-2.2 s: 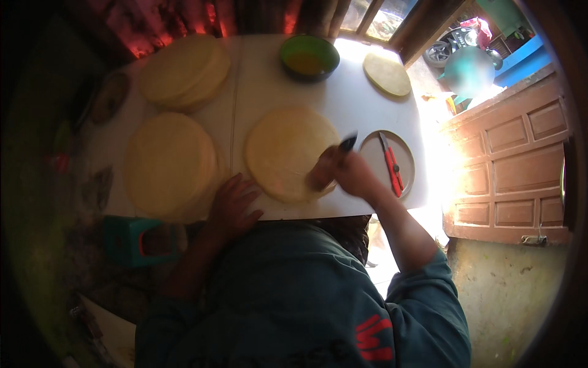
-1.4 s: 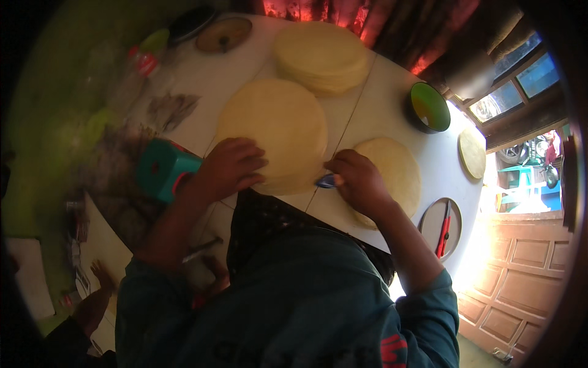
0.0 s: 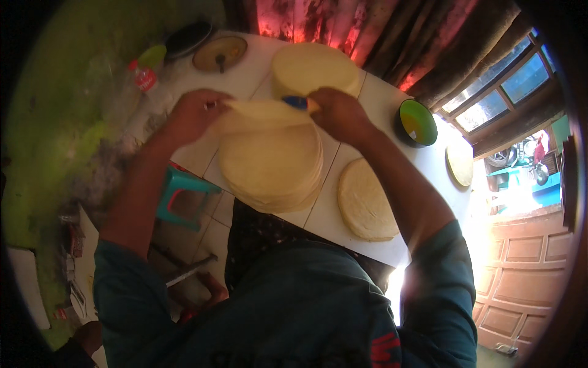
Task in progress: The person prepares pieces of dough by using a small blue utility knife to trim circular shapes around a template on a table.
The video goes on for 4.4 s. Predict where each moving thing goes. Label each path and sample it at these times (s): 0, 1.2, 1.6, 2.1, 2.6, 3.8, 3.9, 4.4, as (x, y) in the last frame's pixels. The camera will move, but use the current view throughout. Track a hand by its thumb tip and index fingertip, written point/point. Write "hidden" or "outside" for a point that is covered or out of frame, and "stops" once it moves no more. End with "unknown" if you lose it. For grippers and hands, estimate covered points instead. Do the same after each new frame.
pastry brush with blue handle: (306, 104) (400, 230) (393, 240) (459, 161) (441, 144) stops
round dough sheet: (265, 118) (378, 192) stops
left hand: (224, 109)/(227, 100) (347, 208)/(353, 201) (338, 212)/(345, 205) (336, 225)/(343, 214) (345, 227)/(349, 221) (352, 226)/(355, 220) (352, 224)/(354, 219) (345, 227)/(350, 220)
right hand: (314, 114)/(307, 99) (401, 227)/(401, 220) (396, 234)/(395, 228) (456, 151)/(455, 149) (435, 166)/(440, 163) (372, 234)/(373, 231) (372, 234)/(373, 231) (375, 230)/(376, 228)

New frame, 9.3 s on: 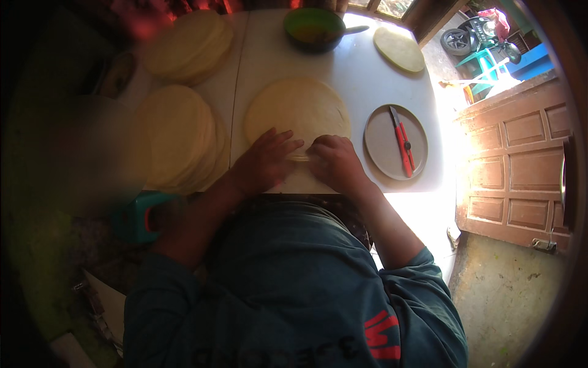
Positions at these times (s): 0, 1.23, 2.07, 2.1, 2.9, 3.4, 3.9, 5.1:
pastry brush with blue handle: (345, 31) (345, 31) (336, 36) (331, 34) (341, 13) (303, 151) (308, 168) (344, 31)
left hand: (286, 172)/(290, 166) (247, 199)/(247, 183) (288, 46)/(284, 46) (286, 44)/(286, 45) (278, 39)/(286, 39) (189, 183)/(177, 154) (184, 191)/(171, 165) (186, 186)/(179, 165)
right hand: (313, 165)/(312, 154) outside (332, 22)/(334, 25) (329, 22)/(330, 25) (322, 10)/(324, 12) (295, 153)/(291, 146) (312, 164)/(307, 159) (344, 39)/(338, 32)

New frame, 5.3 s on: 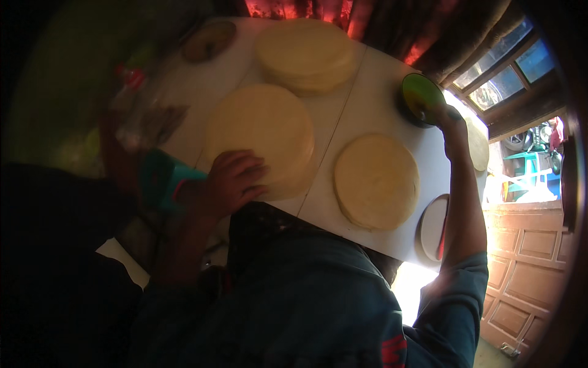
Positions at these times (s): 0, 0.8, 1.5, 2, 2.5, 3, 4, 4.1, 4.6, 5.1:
round dough sheet: (260, 138) (259, 137) (259, 132) (232, 113) (279, 61) (416, 138) (377, 178) (377, 178) (374, 179) (372, 179)
left hand: (263, 192)/(264, 169) (264, 190)/(266, 170) (249, 157)/(246, 145) (203, 134)/(199, 122) (222, 71)/(227, 49) (385, 131)/(390, 124) (338, 205)/(349, 199) (338, 205)/(349, 199) (335, 209)/(344, 202) (362, 196)/(369, 158)
right hand: (440, 110)/(437, 103) (294, 174)/(297, 171) (278, 151)/(273, 142) (261, 95)/(253, 84) (353, 57)/(342, 37) (448, 156)/(447, 145) (392, 221)/(394, 216) (393, 221)/(395, 216) (395, 229)/(397, 221) (376, 180)/(389, 158)

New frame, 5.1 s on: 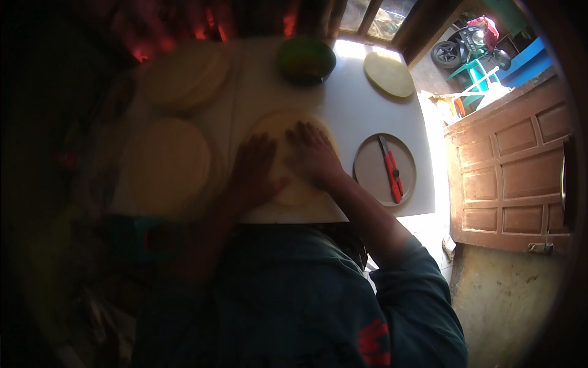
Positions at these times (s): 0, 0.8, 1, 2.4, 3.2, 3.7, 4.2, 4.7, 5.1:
red utility knife: (391, 169) (383, 159) (387, 162) (407, 144) (346, 148) (337, 148) (342, 144) (335, 88) (345, 104)
round grey plate: (385, 170) (385, 170) (385, 170) (338, 137) (291, 156) (291, 159) (291, 156) (291, 159) (280, 162)
left hand: (284, 180)/(273, 141) (278, 186)/(267, 145) (288, 187)/(284, 147) (279, 162)/(281, 147) (256, 176)/(252, 159) (271, 187)/(262, 167) (278, 184)/(286, 158) (286, 192)/(295, 164) (283, 195)/(289, 171)
right hand: (289, 158)/(292, 131) (368, 153)/(381, 141) (383, 166)/(393, 159) (391, 143)/(391, 142) (336, 151)/(332, 142) (332, 152)/(329, 145) (335, 142)/(334, 141) (338, 92)/(340, 91) (339, 102)/(349, 101)

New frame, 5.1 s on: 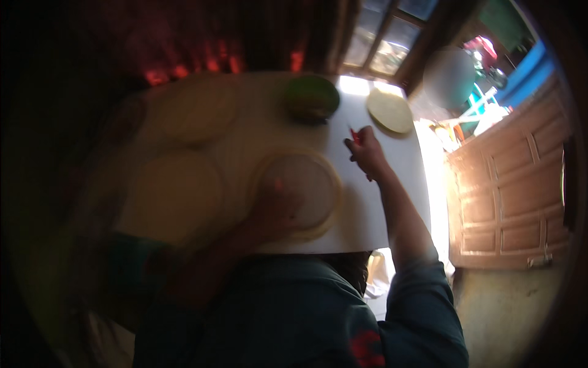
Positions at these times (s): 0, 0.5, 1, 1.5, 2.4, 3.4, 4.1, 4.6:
red utility knife: (357, 142) (398, 158) (149, 204) (102, 265) (95, 275) hidden hidden hidden
round grey plate: (296, 192) (311, 183) (311, 190) (309, 191) (300, 194) (305, 191) (307, 191) (302, 188)
left hand: (296, 222)/(302, 201) (315, 207)/(313, 196) (319, 208)/(318, 188) (270, 289)/(272, 258) (123, 299)/(123, 289) (304, 220)/(300, 196) (302, 210)/(305, 187) (299, 212)/(303, 189)
right hand: (352, 140)/(361, 140) (384, 130)/(384, 134) (146, 211)/(143, 196) (101, 270)/(101, 265) (92, 278)/(102, 279) unknown

